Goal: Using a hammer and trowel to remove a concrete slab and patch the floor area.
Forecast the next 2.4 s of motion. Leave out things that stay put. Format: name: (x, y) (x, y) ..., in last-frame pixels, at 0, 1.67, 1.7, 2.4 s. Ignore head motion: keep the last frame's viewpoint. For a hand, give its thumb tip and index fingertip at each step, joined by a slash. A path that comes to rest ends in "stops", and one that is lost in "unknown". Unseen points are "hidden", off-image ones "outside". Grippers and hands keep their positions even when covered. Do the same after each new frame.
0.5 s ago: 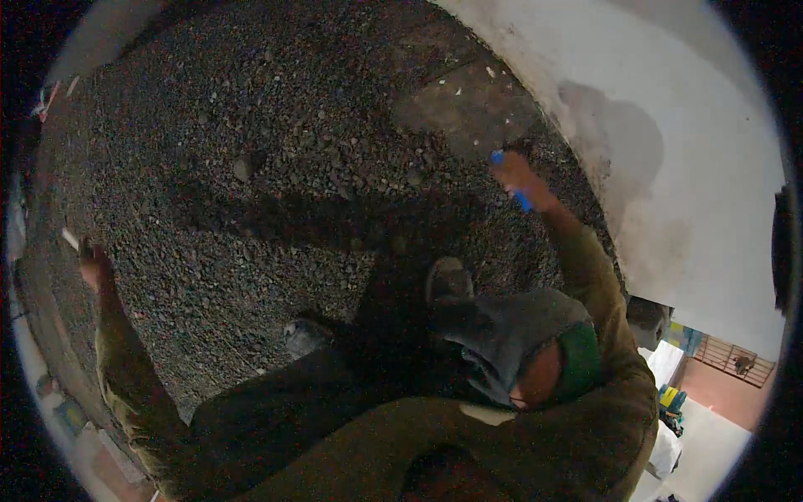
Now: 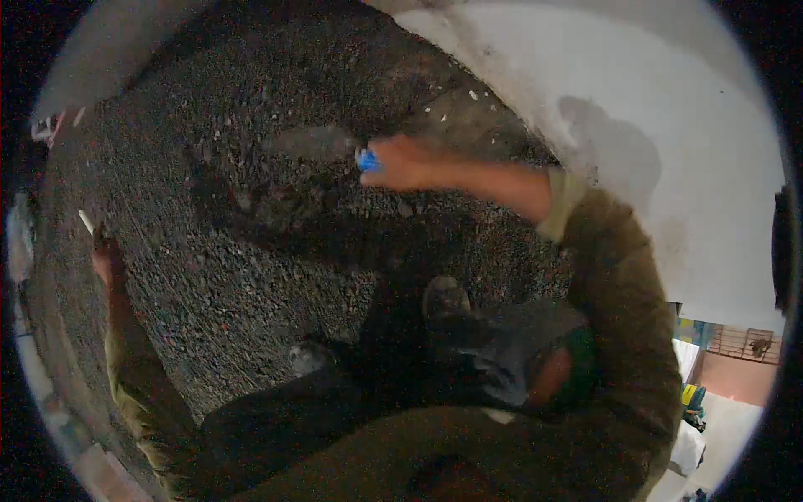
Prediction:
blue-handled trowel: (336, 149) (389, 142) (372, 147) (453, 140)
hammer with pale wooden handle: (92, 228) (85, 318) (87, 333) (96, 331)
left hand: (111, 233)/(104, 222) (101, 341)/(93, 331) (100, 341)/(92, 332) (108, 323)/(100, 315)
right hand: (372, 175)/(388, 158) (370, 138)/(377, 148) (358, 144)/(366, 154) (440, 136)/(437, 146)

